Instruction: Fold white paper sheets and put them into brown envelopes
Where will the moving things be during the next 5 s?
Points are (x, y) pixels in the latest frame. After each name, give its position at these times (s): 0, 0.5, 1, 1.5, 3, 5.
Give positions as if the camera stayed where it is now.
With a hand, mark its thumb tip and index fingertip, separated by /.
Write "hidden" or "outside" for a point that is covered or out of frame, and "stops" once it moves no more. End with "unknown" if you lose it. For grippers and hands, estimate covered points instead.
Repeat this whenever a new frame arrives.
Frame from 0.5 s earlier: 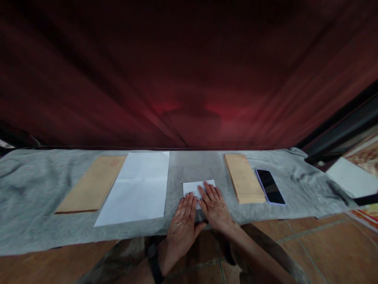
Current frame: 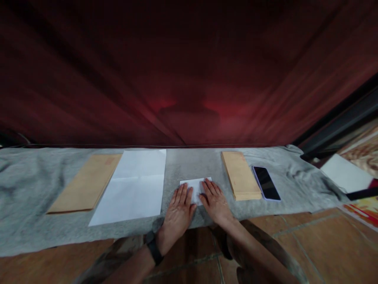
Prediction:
brown envelope: (86, 182) (86, 182) (86, 182) (86, 182) (86, 182) (135, 197)
left hand: (194, 204)/(193, 189) (192, 205)/(193, 188) (191, 202)/(188, 186) (191, 204)/(186, 187) (197, 215)/(196, 197) (144, 208)/(140, 203)
right hand: (202, 196)/(203, 183) (198, 199)/(195, 186) (199, 200)/(199, 186) (200, 200)/(202, 185) (198, 202)/(195, 189) (198, 200)/(196, 188)

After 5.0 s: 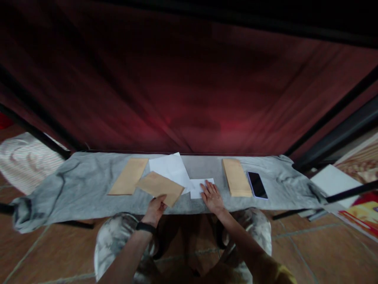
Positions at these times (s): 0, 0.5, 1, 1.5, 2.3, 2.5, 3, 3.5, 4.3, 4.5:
brown envelope: (160, 188) (147, 188) (151, 184) (167, 192) (169, 192) (169, 191) (163, 188) stops
large white paper sheet: (171, 170) (168, 174) (162, 170) stops
left hand: (167, 194)/(165, 190) (151, 199)/(149, 193) (153, 195)/(151, 188) (177, 203)/(175, 203) (172, 206)/(177, 180) (170, 203)/(176, 178) (166, 198)/(172, 175) (176, 197)/(177, 179) (199, 211)/(199, 196) (196, 202)/(199, 191)
right hand: (203, 194)/(201, 185) (189, 190)/(188, 186) (175, 199)/(171, 196) (187, 191)/(185, 193) (190, 192)/(187, 192) (190, 190)/(187, 190) (193, 191)/(194, 181) (193, 191)/(193, 182) (211, 191)/(213, 182) (208, 190)/(208, 181)

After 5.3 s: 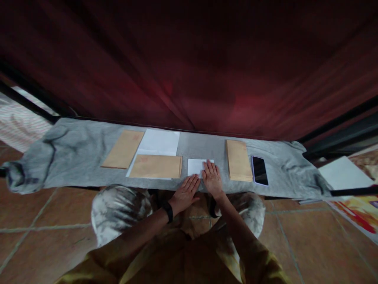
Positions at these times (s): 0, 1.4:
left hand: (200, 198)/(201, 181) (192, 194)/(195, 180)
right hand: (203, 172)/(204, 163) (205, 181)/(206, 170)

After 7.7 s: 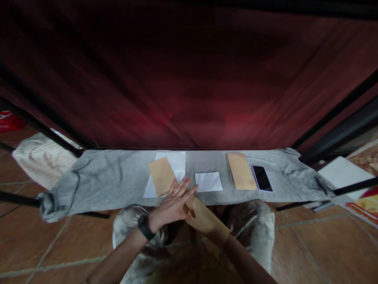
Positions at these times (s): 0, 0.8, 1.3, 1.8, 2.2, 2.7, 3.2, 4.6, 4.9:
folded white paper: (209, 182) (209, 182) (209, 182) (209, 182) (209, 182) (208, 181) (214, 180) (215, 196) (215, 195)
brown envelope: (203, 219) (218, 222) (215, 222) (195, 208) (183, 195) (178, 196) (177, 195) (180, 199) (181, 198)
left hand: (190, 215)/(196, 188) (204, 227)/(224, 216) (198, 224)/(217, 212) (180, 214)/(197, 198) (177, 205)/(175, 186) (176, 207)/(168, 189) (177, 207)/(167, 188) (174, 207)/(173, 191) (174, 207)/(175, 190)
right hand: (177, 204)/(177, 193) (187, 212)/(189, 203) (194, 209)/(196, 201) (218, 208)/(216, 205) (224, 187)/(224, 182) (219, 186)/(222, 182) (222, 185)/(221, 184) (230, 198)/(222, 195) (227, 196)/(227, 202)

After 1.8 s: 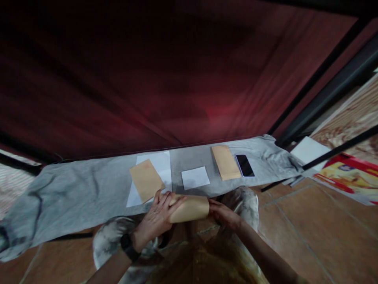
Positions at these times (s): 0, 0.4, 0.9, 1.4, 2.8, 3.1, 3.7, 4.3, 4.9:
folded white paper: (196, 177) (196, 177) (195, 178) (200, 176) (201, 192) (200, 192) (199, 197) (202, 194) (204, 189)
brown envelope: (182, 207) (169, 198) (164, 199) (162, 198) (166, 201) (168, 200) (177, 201) (183, 199) (185, 198)
left hand: (168, 217)/(183, 198) (163, 209)/(158, 190) (162, 211)/(151, 194) (164, 211)/(150, 194) (161, 211)/(158, 195) (162, 211)/(159, 194) (168, 208)/(167, 192) (176, 208)/(176, 190) (176, 205)/(177, 188)
right hand: (205, 203)/(203, 200) (210, 181)/(210, 176) (206, 180)/(208, 176) (208, 180)/(207, 179) (215, 191)/(208, 190) (212, 190)/(213, 196) (202, 197)/(201, 202) (199, 196)/(200, 202) (204, 196)/(205, 184)

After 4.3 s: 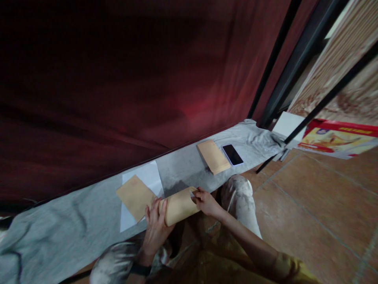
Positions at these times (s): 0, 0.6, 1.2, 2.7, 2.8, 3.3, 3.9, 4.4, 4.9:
brown envelope: (176, 207) (178, 205) (178, 188) (181, 176) (181, 176) (182, 177) (182, 178) (182, 178) (181, 174)
left hand: (172, 218)/(166, 200) (171, 215)/(167, 198) (176, 211)/(166, 206) (182, 199)/(186, 193) (187, 204)/(191, 194) (189, 208)/(187, 195) (184, 211)/(184, 197) (182, 204)/(181, 195) (188, 190)/(185, 182)
right hand: (191, 199)/(194, 205) (196, 198)/(195, 185) (195, 190)/(195, 187) (196, 187)/(195, 187) (196, 187)/(193, 187) (192, 202)/(188, 191) (189, 205)/(184, 193) (193, 199)/(191, 187) (195, 191)/(190, 183)

